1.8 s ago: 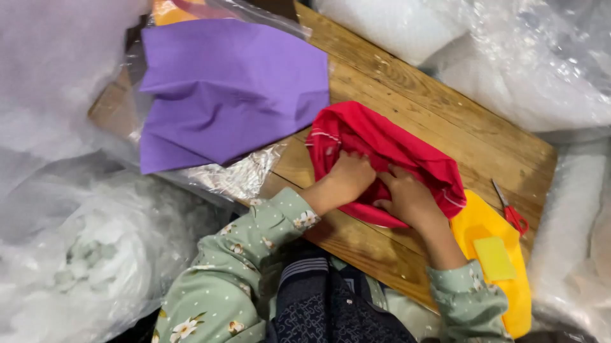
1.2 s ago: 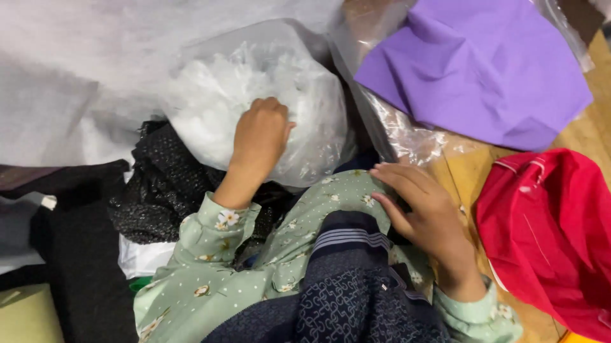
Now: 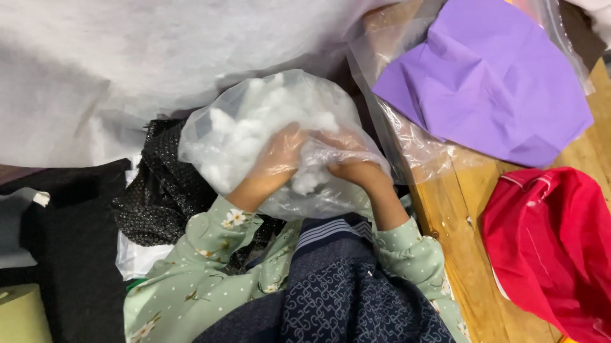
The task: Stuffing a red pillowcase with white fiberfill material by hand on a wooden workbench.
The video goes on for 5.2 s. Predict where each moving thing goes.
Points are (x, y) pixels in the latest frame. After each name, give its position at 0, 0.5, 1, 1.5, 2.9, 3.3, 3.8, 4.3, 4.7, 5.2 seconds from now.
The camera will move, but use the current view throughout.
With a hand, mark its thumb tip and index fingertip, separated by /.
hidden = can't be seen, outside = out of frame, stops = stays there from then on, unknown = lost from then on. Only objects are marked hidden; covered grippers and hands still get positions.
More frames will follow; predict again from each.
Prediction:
red pillowcase: (547, 250) (547, 250) (547, 250) (547, 250) (521, 245) (552, 246) (569, 255) (571, 260) (545, 253) (545, 252)
clump of white fiberfill: (310, 152) (387, 102) outside outside (530, 247) (569, 249) (569, 258) (569, 258) (552, 257) (548, 254)
left hand: (301, 146)/(310, 134) (362, 114)/(357, 113) outside outside (501, 242)/(517, 229) (527, 239)/(539, 242) (537, 243)/(538, 243) outside (526, 246)/(582, 247) (540, 208)/(542, 231)
right hand: (332, 164)/(325, 148) (391, 122)/(414, 118) (584, 216)/outside (609, 295)/outside (536, 279)/(528, 267) (576, 283)/(566, 272) (585, 265)/(600, 242) (552, 272)/(565, 246) (498, 286)/(516, 250) (554, 302)/(555, 286)

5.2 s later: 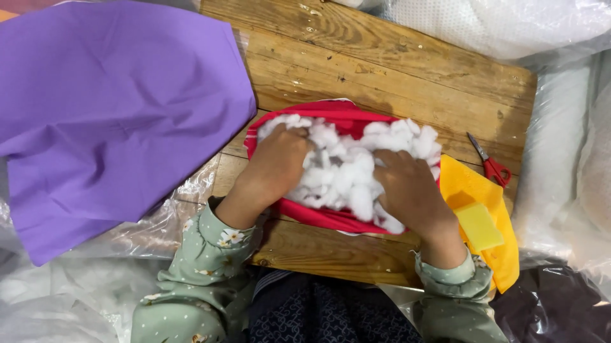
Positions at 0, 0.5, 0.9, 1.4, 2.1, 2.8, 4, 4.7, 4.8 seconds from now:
red pillowcase: (344, 169) (344, 174) (337, 175) (332, 161) (330, 164) (330, 176) (334, 164) (326, 161) (327, 159)
clump of white fiberfill: (346, 170) (346, 174) (343, 183) (339, 163) (334, 165) (335, 180) (356, 158) (345, 162) (346, 158)
left hand: (294, 154)/(320, 162) (334, 173)/(325, 92) (333, 209)/(346, 144) (315, 172)/(328, 133) (311, 206)/(335, 136) (322, 201)/(328, 144) (293, 146)/(285, 146) (261, 117)/(256, 119) (254, 104)/(258, 113)
right hand: (391, 194)/(380, 179) (353, 211)/(358, 142) (361, 181)/(352, 157) (340, 245)/(330, 194) (344, 216)/(339, 180) (332, 203)/(333, 177) (312, 194)/(299, 170) (276, 186)/(268, 158) (270, 181)/(265, 155)

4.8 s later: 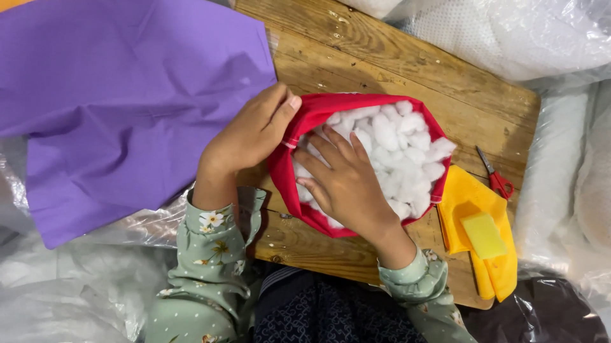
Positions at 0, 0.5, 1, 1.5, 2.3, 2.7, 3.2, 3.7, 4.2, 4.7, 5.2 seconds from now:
red pillowcase: (357, 162) (360, 159) (366, 160) (349, 161) (441, 197) (367, 160) (354, 158) (365, 204) (365, 204) (368, 201) (387, 224)
clump of white fiberfill: (374, 162) (384, 167) (380, 158) (373, 156) (397, 169) (353, 154) (362, 167) (395, 223) outside stops
left hand: (293, 104)/(293, 113) (302, 128)/(295, 128) (297, 106)/(285, 117) (400, 212)/(436, 187) (381, 162)/(383, 161) (293, 142)/(295, 115) (323, 183)/(337, 136) (343, 212)/(346, 171) (358, 224)/(364, 193) (284, 183)/(285, 170) (234, 164)/(235, 173)
right hand: (299, 180)/(295, 154) (303, 176)/(309, 171) (346, 194)/(341, 163) (436, 185)/(435, 186) (513, 216)/(513, 209) (391, 213)/(383, 169) (357, 205)/(356, 143) (397, 219)/(388, 190) (402, 238)/(393, 210) (450, 214)/(460, 193) (527, 216)/(518, 234)

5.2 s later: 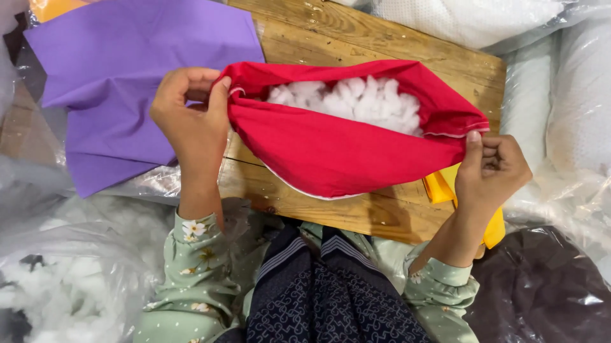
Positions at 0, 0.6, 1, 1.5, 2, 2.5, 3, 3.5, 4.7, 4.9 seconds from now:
red pillowcase: (348, 131) (345, 128) (354, 129) (341, 124) (335, 127) (333, 132) (348, 142) (344, 143) (335, 139) (335, 139)
clump of white fiberfill: (348, 105) (348, 105) (348, 105) (349, 128) (341, 133) (329, 136) (340, 142) (346, 142) (339, 138) (339, 138)
left hand: (222, 80)/(222, 82) (273, 106)/(274, 78) (297, 104)/(297, 106) (313, 162)/(324, 105) (294, 136)/(293, 116) (296, 133)/(291, 124) (301, 139)/(305, 112) (335, 147)/(339, 141) (264, 211)/(264, 198) (155, 272)/(148, 265)
right hand: (477, 130)/(473, 148) (377, 138)/(373, 117) (384, 180)/(376, 116) (378, 175)/(373, 114) (378, 168)/(379, 156) (340, 161)/(336, 144) (340, 144)/(339, 133) (363, 177)/(359, 145) (288, 199)/(285, 193) (196, 272)/(185, 270)

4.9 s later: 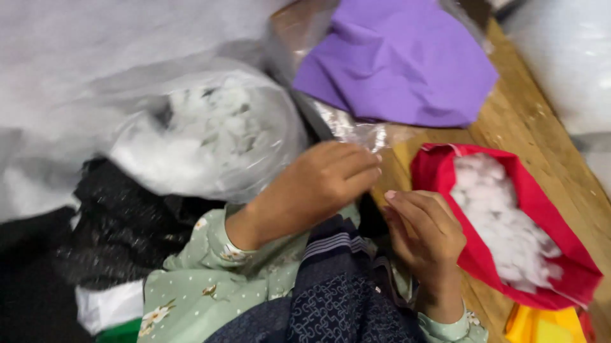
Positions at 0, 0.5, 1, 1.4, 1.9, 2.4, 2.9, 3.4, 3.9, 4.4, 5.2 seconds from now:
red pillowcase: (501, 224) (501, 224) (501, 224) (501, 224) (501, 224) (501, 224) (501, 224) (501, 224) (499, 199) (519, 193) (521, 198)
clump of white fiberfill: hidden hidden (240, 158) (251, 141) (412, 112) outside (504, 215) (505, 211) (500, 204) (509, 196) (513, 199)
left hand: (367, 180)/(378, 173) (235, 177)/(237, 175) (211, 169)/(212, 168) (239, 167)/(244, 163) (387, 136)/(389, 137) outside (485, 244)/(516, 194) (497, 202)/(513, 202) (499, 183)/(499, 176) (498, 191)/(568, 175) (491, 195)/(522, 180)
right hand: (385, 205)/(389, 198) (239, 146)/(222, 128) (269, 173)/(252, 155) (244, 164)/(245, 141) (420, 175)/(420, 136) outside (484, 219)/(496, 220) (505, 220)/(540, 192) (532, 242)/(537, 216) (504, 232)/(498, 203) (505, 200)/(517, 190)

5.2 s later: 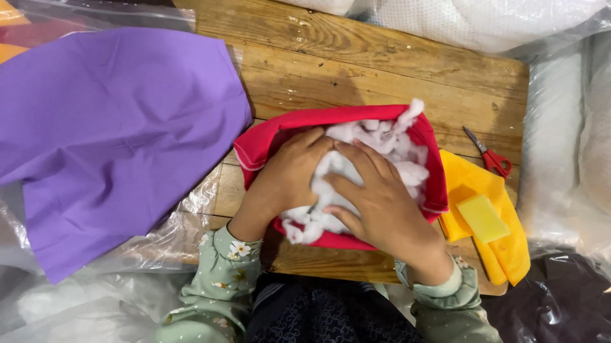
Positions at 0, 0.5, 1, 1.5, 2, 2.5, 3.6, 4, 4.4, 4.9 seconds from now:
red pillowcase: (342, 175) (339, 172) (341, 171) (341, 171) (337, 166) (343, 174) (343, 174) (333, 158) (333, 182) (331, 176)
clump of white fiberfill: (339, 179) (348, 180) (337, 177) (344, 177) (337, 167) (352, 179) (333, 170) (333, 160) (340, 189) (323, 173)
left hand: (323, 186)/(333, 144) (325, 165)/(325, 129) (317, 216)/(333, 127) (365, 188)/(368, 133) (309, 154)/(304, 116) (307, 245)/(336, 180) (309, 190)/(316, 182) (313, 195)/(326, 148) (301, 193)/(320, 179) (281, 189)/(285, 166)
right hand: (326, 208)/(328, 181) (385, 211)/(389, 203) (343, 184)/(334, 145) (361, 176)/(360, 150) (379, 178)/(360, 165) (378, 242)/(378, 178) (340, 189)/(334, 181) (362, 185)/(347, 170) (380, 181)/(375, 158) (360, 184)/(341, 175)

